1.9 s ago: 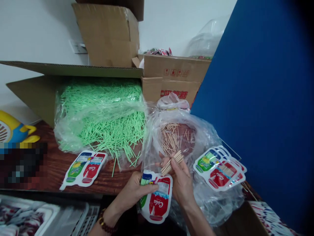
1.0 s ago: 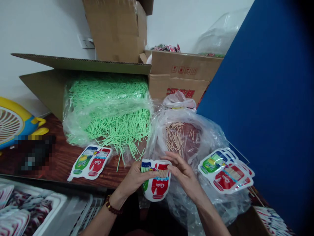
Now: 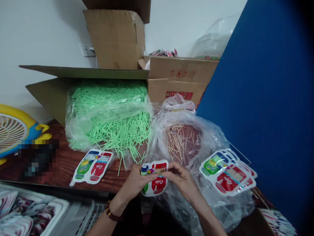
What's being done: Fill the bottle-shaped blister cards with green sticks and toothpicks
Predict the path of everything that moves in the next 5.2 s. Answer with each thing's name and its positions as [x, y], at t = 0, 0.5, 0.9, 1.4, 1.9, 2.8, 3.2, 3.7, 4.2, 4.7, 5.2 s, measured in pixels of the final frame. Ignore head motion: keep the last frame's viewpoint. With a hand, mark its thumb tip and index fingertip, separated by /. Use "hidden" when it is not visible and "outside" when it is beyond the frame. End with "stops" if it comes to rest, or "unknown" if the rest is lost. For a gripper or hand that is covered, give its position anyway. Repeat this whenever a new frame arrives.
bottle-shaped blister card: [155, 178] [157, 179] [154, 181] [153, 180] [153, 178] [156, 177] [158, 177] [163, 183] [159, 184] [160, 184] [163, 180]
small bunch of toothpicks: [160, 171] [163, 174] [161, 175] [160, 175] [158, 168] [161, 167] [164, 169] [169, 176] [166, 176] [167, 173] [168, 169]
left hand: [159, 174]/[159, 174] [160, 175]/[159, 179] [160, 175]/[158, 180] [160, 175]/[157, 180] [157, 170]/[157, 168] [161, 171]/[159, 169] [164, 172]/[163, 173] [167, 177]/[168, 183] [166, 176]/[164, 182] [169, 177]/[166, 183] [169, 170]/[169, 169]
right hand: [164, 172]/[163, 169] [165, 164]/[165, 172] [160, 168]/[160, 174] [159, 165]/[159, 171] [174, 149]/[174, 146] [163, 171]/[163, 169] [175, 163]/[173, 161] [172, 168]/[170, 173] [166, 167]/[163, 171] [170, 171]/[168, 175] [183, 155]/[182, 150]

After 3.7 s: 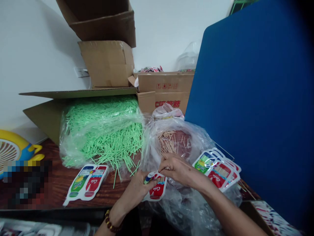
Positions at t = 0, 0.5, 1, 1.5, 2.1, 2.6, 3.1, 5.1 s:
bottle-shaped blister card: [154, 186] [151, 189] [152, 189] [154, 184] [158, 182] [165, 182] [171, 181] [216, 163]
small bunch of toothpicks: [160, 180] [157, 180] [158, 177] [159, 173] [165, 172] [173, 172] [180, 172] hidden
stack of filled blister cards: [216, 170] [216, 170] [216, 170] [216, 170] [216, 170] [216, 170] [216, 170] [221, 159]
left hand: [158, 180]/[159, 186] [157, 180]/[156, 187] [160, 180]/[158, 187] [159, 173]/[160, 173] [160, 174]/[158, 172] [166, 171]/[163, 172] [174, 169]/[171, 172] [213, 157]/[207, 146]
right hand: [161, 172]/[160, 176] [157, 172]/[155, 176] [161, 174]/[159, 179] [171, 158]/[171, 154] [164, 178]/[162, 172] [169, 178]/[167, 172] [176, 177]/[175, 170] [240, 161]/[237, 159]

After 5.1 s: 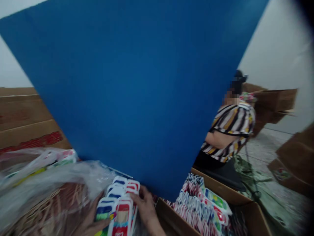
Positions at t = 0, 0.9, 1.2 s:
stack of filled blister cards: [121, 200] [100, 232] [105, 230]
left hand: [109, 211]/[106, 190] outside/[90, 214] outside/[93, 206]
right hand: [133, 193]/[133, 186] outside/[116, 213] outside/[124, 201]

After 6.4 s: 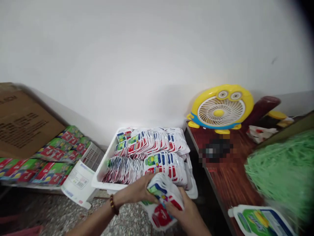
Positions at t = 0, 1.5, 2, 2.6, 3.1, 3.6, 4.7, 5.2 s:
stack of filled blister cards: [162, 200] [151, 160] [182, 170] stops
bottle-shaped blister card: [262, 223] [262, 223] [262, 223] [262, 223] [268, 232] [274, 232] outside outside
left hand: [160, 208]/[164, 183] [141, 174]/[145, 161] [148, 165]/[146, 153] [229, 208]/[230, 202] [269, 209]/[260, 201] [283, 213]/[264, 208] outside outside
right hand: [168, 201]/[170, 190] [153, 174]/[160, 165] [162, 194]/[162, 179] unknown

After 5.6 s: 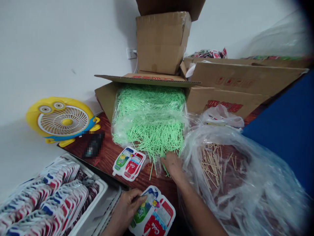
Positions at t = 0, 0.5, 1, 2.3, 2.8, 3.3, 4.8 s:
bottle-shaped blister card: [153, 213] [154, 211] [154, 205] [157, 200] [156, 201] [156, 202] [166, 194]
small bunch of green sticks: hidden hidden hidden [169, 153] [170, 155] hidden [173, 160]
left hand: [146, 194]/[142, 206] [148, 194]/[144, 204] [150, 189]/[147, 198] [152, 183]/[149, 191] [153, 183]/[149, 192] [152, 185]/[149, 193] [158, 173]/[157, 181]
right hand: [165, 157]/[167, 155] [167, 155]/[166, 156] [170, 157]/[167, 156] [170, 149]/[168, 150] [169, 155]/[166, 156] unknown

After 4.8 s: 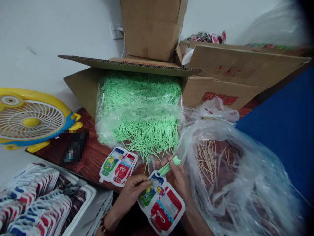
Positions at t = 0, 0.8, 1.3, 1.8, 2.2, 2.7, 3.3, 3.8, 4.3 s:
bottle-shaped blister card: [161, 203] [160, 193] [157, 175] [159, 175] [162, 174] [164, 174] stops
small bunch of green sticks: [168, 167] [154, 174] [155, 167] [154, 168] [154, 166] [156, 166] [159, 167] stops
left hand: [151, 181]/[151, 189] [150, 176]/[152, 176] [156, 173]/[158, 167] [154, 168]/[156, 170] [159, 172]/[159, 163] [160, 169]/[161, 166] [161, 169]/[163, 168] [160, 169]/[160, 170] [163, 170]/[163, 168]
right hand: [172, 161]/[169, 160] [164, 180]/[157, 157] [164, 168]/[160, 170] [161, 161]/[158, 163] [162, 159]/[162, 164] [165, 158]/[167, 163] [161, 159]/[162, 162] [162, 158]/[165, 162] [165, 158]/[166, 163]

